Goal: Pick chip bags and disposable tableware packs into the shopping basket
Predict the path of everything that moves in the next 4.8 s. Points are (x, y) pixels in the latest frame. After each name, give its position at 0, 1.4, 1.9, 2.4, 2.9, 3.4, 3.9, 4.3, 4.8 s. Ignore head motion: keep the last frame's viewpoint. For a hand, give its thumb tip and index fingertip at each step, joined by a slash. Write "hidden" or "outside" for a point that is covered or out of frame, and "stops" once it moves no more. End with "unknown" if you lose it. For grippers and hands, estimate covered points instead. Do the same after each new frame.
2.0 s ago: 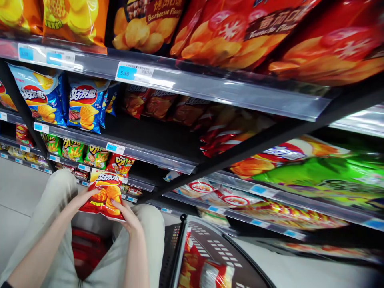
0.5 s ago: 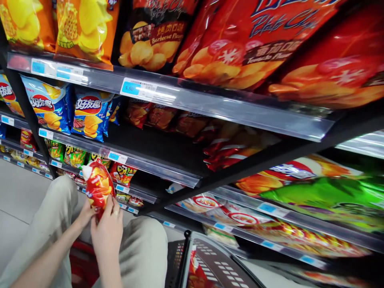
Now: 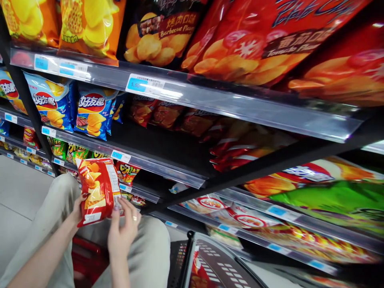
red and white Orion chip bag: (99, 190) (115, 208) (110, 213) (108, 215) (112, 205) (116, 205) (114, 208) (108, 212) (105, 209)
left hand: (89, 195)/(98, 194) (108, 213)/(106, 186) (108, 203)/(108, 196) (107, 203)/(107, 203) (107, 203)/(104, 190) (108, 206)/(106, 187) (103, 202)/(104, 184) (100, 193)/(97, 186) (94, 187)/(94, 186)
right hand: (117, 207)/(117, 199) (118, 216)/(123, 203) (118, 210)/(121, 200) (115, 209)/(117, 203) (115, 214)/(120, 200) (115, 218)/(123, 203) (118, 215)/(123, 202) (112, 221)/(117, 202) (109, 221)/(114, 199)

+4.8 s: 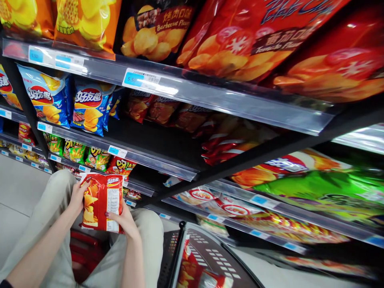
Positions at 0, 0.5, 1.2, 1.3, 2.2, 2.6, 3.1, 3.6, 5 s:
red and white Orion chip bag: (103, 202) (102, 207) (103, 210) (101, 211) (100, 205) (105, 202) (104, 201) stops
left hand: (92, 182)/(92, 181) (95, 185)/(93, 187) (98, 189)/(96, 190) (96, 187)/(93, 189) unknown
right hand: (107, 213)/(111, 192) (121, 202)/(120, 190) (127, 197)/(125, 199) (125, 197)/(124, 198) (106, 211)/(110, 193) (112, 203)/(115, 192) (113, 202)/(114, 192) (110, 203)/(113, 192) (109, 203)/(113, 192)

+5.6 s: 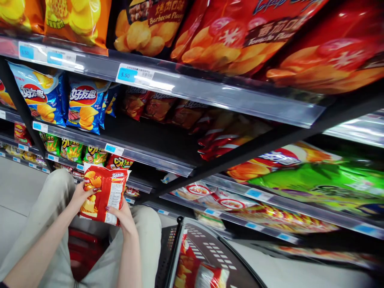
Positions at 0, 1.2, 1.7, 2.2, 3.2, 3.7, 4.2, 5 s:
left hand: (98, 191)/(94, 183) (97, 189)/(95, 186) (96, 184)/(96, 185) (95, 184)/(96, 184) (103, 198)/(99, 179) (98, 195)/(97, 183) (100, 193)/(94, 180) (100, 194)/(93, 175)
right hand: (106, 208)/(112, 190) (106, 208)/(111, 191) (108, 201)/(110, 190) (108, 199)/(109, 191) (110, 197)/(113, 189) (116, 200)/(117, 189) (109, 202)/(109, 193) (111, 197)/(108, 193)

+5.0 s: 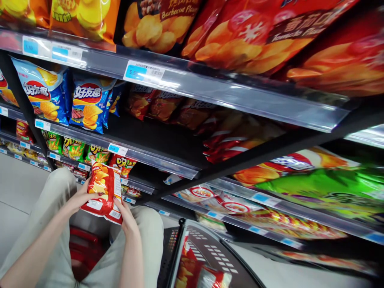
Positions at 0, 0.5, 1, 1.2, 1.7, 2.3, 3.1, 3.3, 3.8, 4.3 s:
red and white Orion chip bag: (104, 191) (107, 186) (100, 177) (95, 174) (107, 198) (110, 190) (116, 194) (110, 191) (107, 194) (107, 198)
left hand: (103, 195)/(95, 174) (101, 194)/(96, 174) (108, 196)/(97, 175) (100, 192)/(96, 179) (97, 192)/(101, 190) (103, 200)/(101, 178) (102, 206)/(101, 185) (103, 197)/(102, 180) (102, 192)/(101, 185) (101, 190)/(105, 193)
right hand: (113, 197)/(110, 194) (113, 199)/(116, 189) (102, 200)/(111, 187) (92, 203)/(100, 187) (129, 201)/(125, 193) (116, 205)/(119, 193) (112, 214)/(115, 198) (113, 208)/(117, 193) (113, 202)/(116, 193) (117, 199)/(115, 200)

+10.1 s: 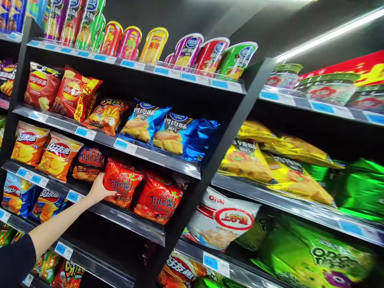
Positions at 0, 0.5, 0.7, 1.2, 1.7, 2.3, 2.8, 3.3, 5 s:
red tomato flavor chip bag: (122, 183) (112, 175) (98, 211) outside outside outside outside outside outside
left hand: (116, 192)/(110, 178) (108, 176)/(103, 166) (92, 208)/(90, 193) outside/(83, 264) outside/(84, 271) outside/(89, 282) outside outside outside

